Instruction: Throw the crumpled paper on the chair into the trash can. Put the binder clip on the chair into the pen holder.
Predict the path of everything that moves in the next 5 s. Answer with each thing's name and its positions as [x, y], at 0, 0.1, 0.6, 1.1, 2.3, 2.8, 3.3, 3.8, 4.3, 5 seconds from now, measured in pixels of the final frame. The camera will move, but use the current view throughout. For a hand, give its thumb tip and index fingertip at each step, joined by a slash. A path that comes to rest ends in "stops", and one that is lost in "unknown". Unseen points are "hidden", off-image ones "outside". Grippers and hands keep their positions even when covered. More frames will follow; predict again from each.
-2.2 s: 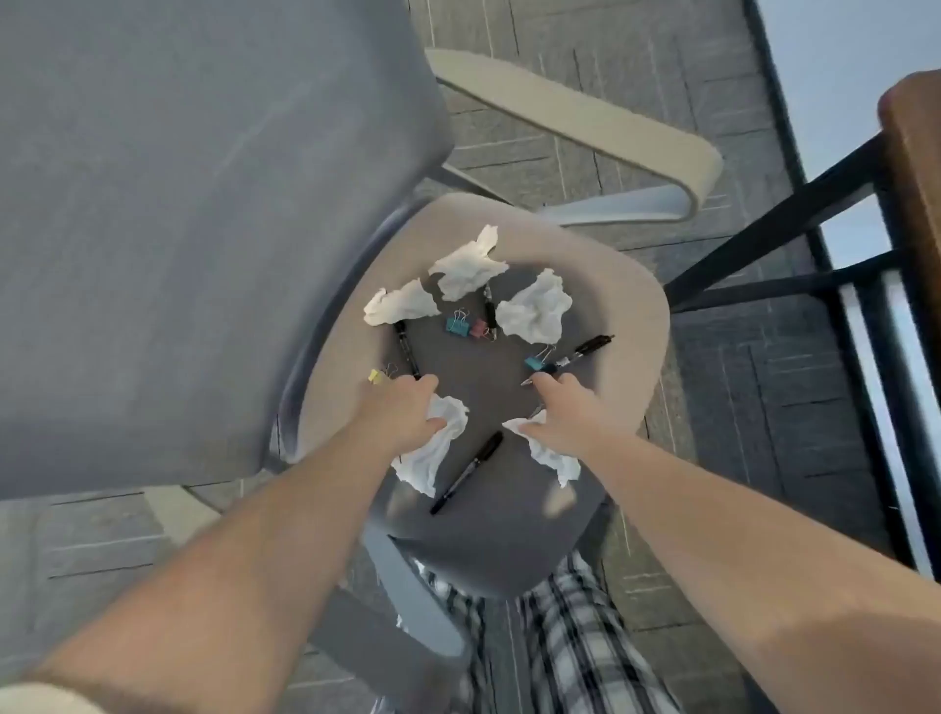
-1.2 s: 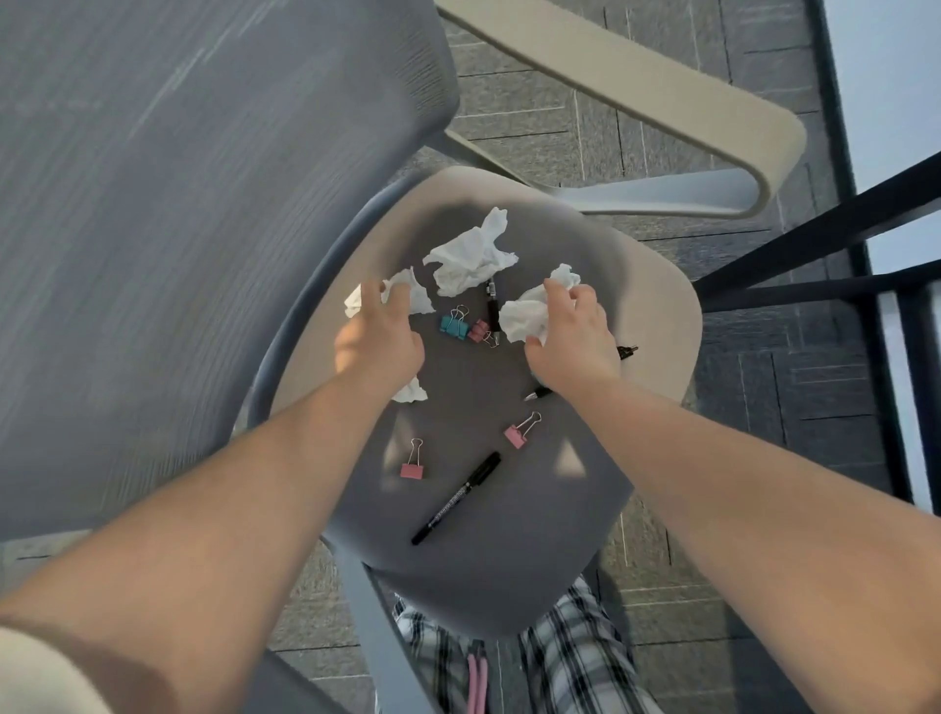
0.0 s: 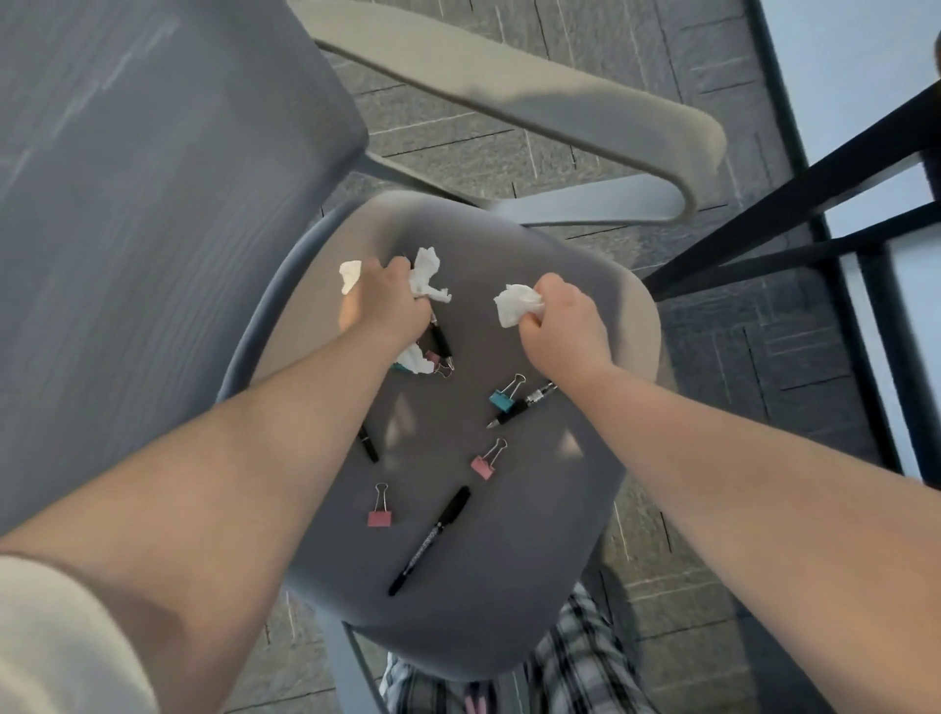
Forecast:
crumpled white paper: [415, 359] [408, 362] [454, 416] [614, 677] outside outside hidden hidden hidden hidden
crumpled white paper: [350, 275] [347, 267] [446, 280] [721, 562] outside hidden hidden hidden hidden hidden
crumpled white paper: [518, 305] [524, 303] [600, 357] outside outside outside outside outside hidden hidden
crumpled white paper: [426, 277] [421, 279] [522, 338] [749, 670] outside outside hidden hidden hidden hidden
left hand: [415, 295]/[401, 281] [407, 293]/[395, 282] [491, 347]/[489, 337] [711, 660]/[702, 620] outside outside outside outside outside [432, 535]/[446, 464]
right hand: [537, 311]/[539, 309] [545, 312]/[547, 307] [636, 369]/[627, 357] outside outside outside outside outside outside [572, 602]/[598, 533]

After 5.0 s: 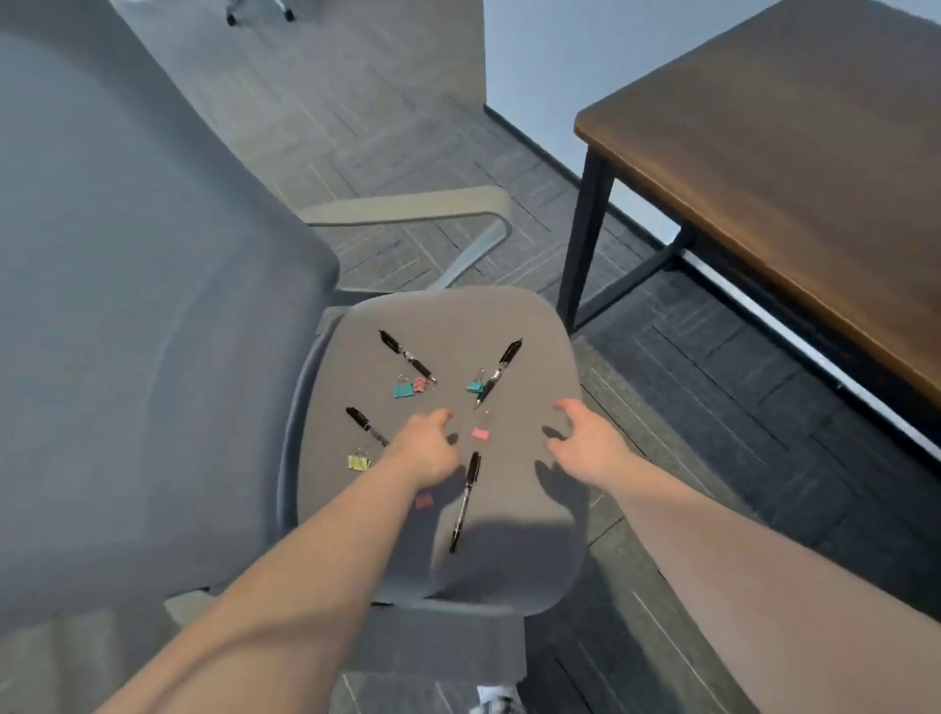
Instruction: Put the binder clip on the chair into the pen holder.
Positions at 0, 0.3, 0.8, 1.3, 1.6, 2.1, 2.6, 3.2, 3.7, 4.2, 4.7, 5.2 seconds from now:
pink binder clip: [481, 433] [481, 433] [472, 423] [463, 413] [457, 407] hidden hidden hidden hidden hidden hidden hidden
teal binder clip: [403, 389] [403, 389] [403, 389] [403, 389] [403, 389] [403, 389] [403, 389] [412, 389] [405, 394] [394, 394] [391, 329] [517, 204]
pink binder clip: [419, 384] [419, 384] [419, 384] [419, 384] [419, 384] [419, 384] [419, 384] [423, 385] [421, 391] [423, 385] [441, 324] [591, 227]
left hand: [454, 443]/[448, 409] [425, 488]/[422, 456] [421, 491]/[416, 472] [424, 498]/[419, 485] [377, 478]/[370, 465] [372, 444]/[341, 439] [356, 451]/[347, 451] [410, 390]/[405, 374] [396, 397]/[395, 397] [383, 396]/[385, 394] [380, 336]/[383, 337] [503, 203]/[502, 206]
right hand: [553, 440]/[554, 403] [491, 441]/[483, 424] [491, 441]/[475, 429] [479, 432]/[477, 425] [461, 404]/[461, 405] [473, 382]/[470, 375] [463, 388]/[456, 386] [424, 379]/[424, 381] [423, 384]/[427, 384] [424, 374]/[433, 378] [437, 309]/[453, 320] [606, 207]/[605, 218]

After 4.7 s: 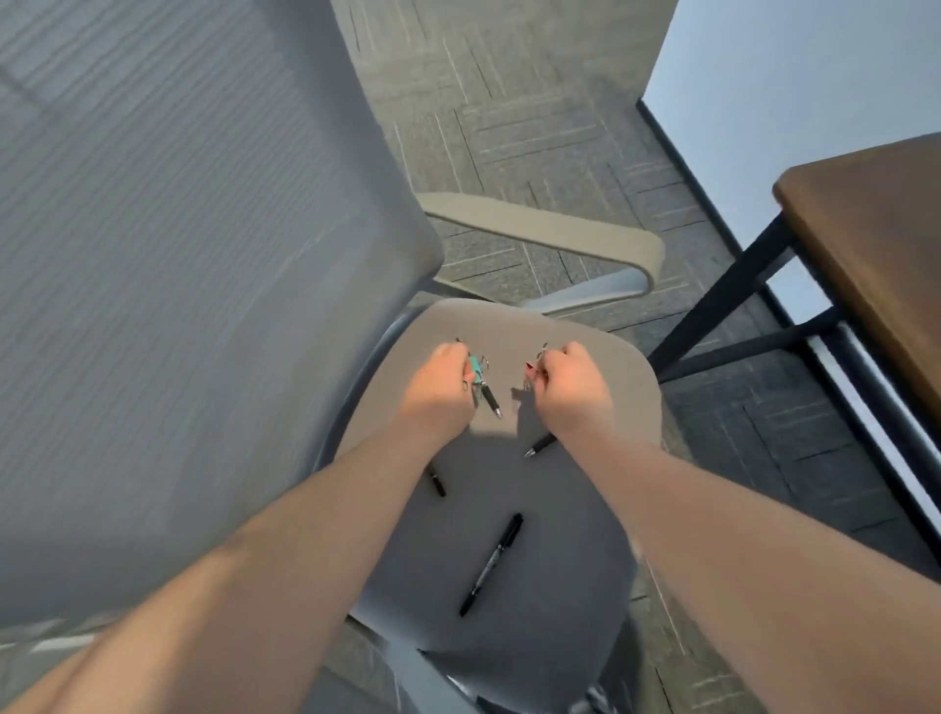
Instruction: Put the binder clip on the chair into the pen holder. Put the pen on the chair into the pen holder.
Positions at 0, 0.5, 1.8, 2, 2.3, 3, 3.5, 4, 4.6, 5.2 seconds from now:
teal binder clip: [476, 367] [711, 308] outside outside hidden hidden hidden hidden hidden hidden
pink binder clip: [531, 372] [789, 358] outside outside outside hidden hidden hidden hidden hidden
left hand: [463, 373]/[466, 377] [683, 303]/[684, 311] outside outside outside outside outside [877, 335]/[842, 277] [507, 416]/[501, 366] [408, 467]/[443, 422]
right hand: [534, 361]/[546, 376] [825, 354]/[808, 358] outside outside outside outside outside outside [583, 429]/[584, 361] [564, 462]/[536, 429]

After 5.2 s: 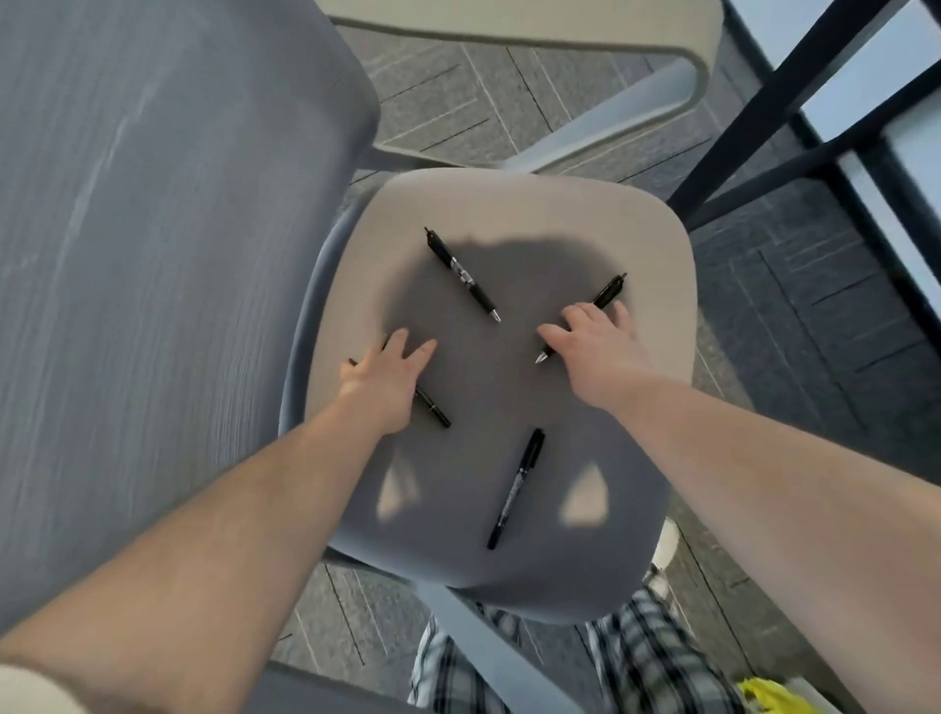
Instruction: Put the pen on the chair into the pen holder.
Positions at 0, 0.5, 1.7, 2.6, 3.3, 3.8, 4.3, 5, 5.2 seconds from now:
black marker pen: [428, 403] [452, 339] [504, 218] outside hidden hidden outside outside hidden
black marker pen: [516, 489] [516, 489] [555, 298] hidden hidden hidden hidden hidden hidden
black retractable pen: [463, 275] [463, 275] [484, 246] outside hidden hidden outside hidden hidden
black retractable pen: [587, 314] [570, 374] [581, 298] hidden hidden hidden hidden hidden hidden
left hand: [396, 399]/[427, 336] [409, 346]/[419, 332] [486, 247]/[464, 247] outside unknown
right hand: [585, 361]/[545, 326] [530, 410]/[507, 391] [586, 323]/[587, 312] outside unknown

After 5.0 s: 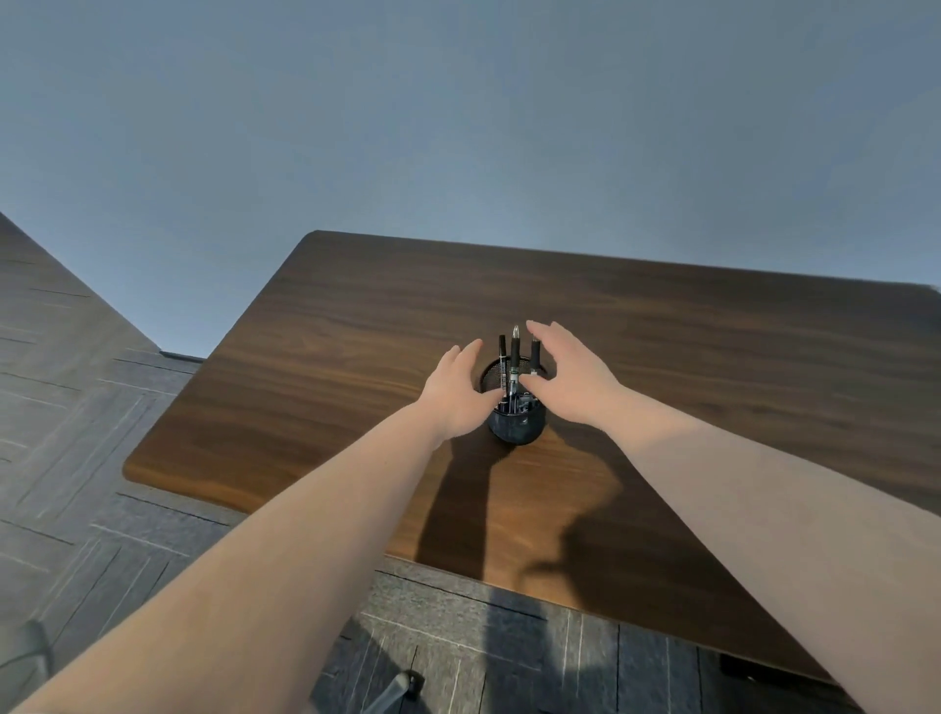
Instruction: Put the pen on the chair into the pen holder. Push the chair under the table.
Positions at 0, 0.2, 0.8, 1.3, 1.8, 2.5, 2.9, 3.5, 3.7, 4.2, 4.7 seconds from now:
gray office chair: [22, 662] [22, 662] [22, 662] [22, 662] [22, 662] outside outside outside outside outside outside
left hand: [502, 386]/[476, 336] [460, 422]/[430, 366] outside unknown
right hand: [520, 374]/[528, 317] [477, 404]/[482, 337] outside unknown

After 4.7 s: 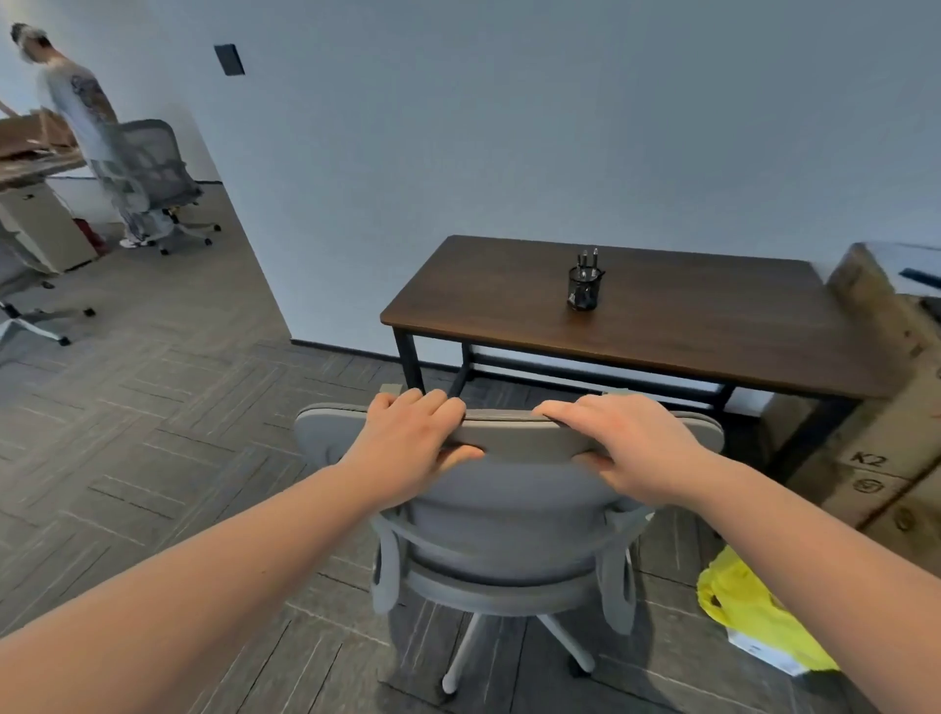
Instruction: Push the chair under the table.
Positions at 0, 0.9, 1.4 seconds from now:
gray office chair: [507, 523] [574, 474] [583, 469]
left hand: [484, 448]/[448, 428] [570, 375]/[549, 346] [597, 365]/[589, 333]
right hand: [569, 447]/[529, 396] [646, 390]/[627, 340] [672, 380]/[656, 331]

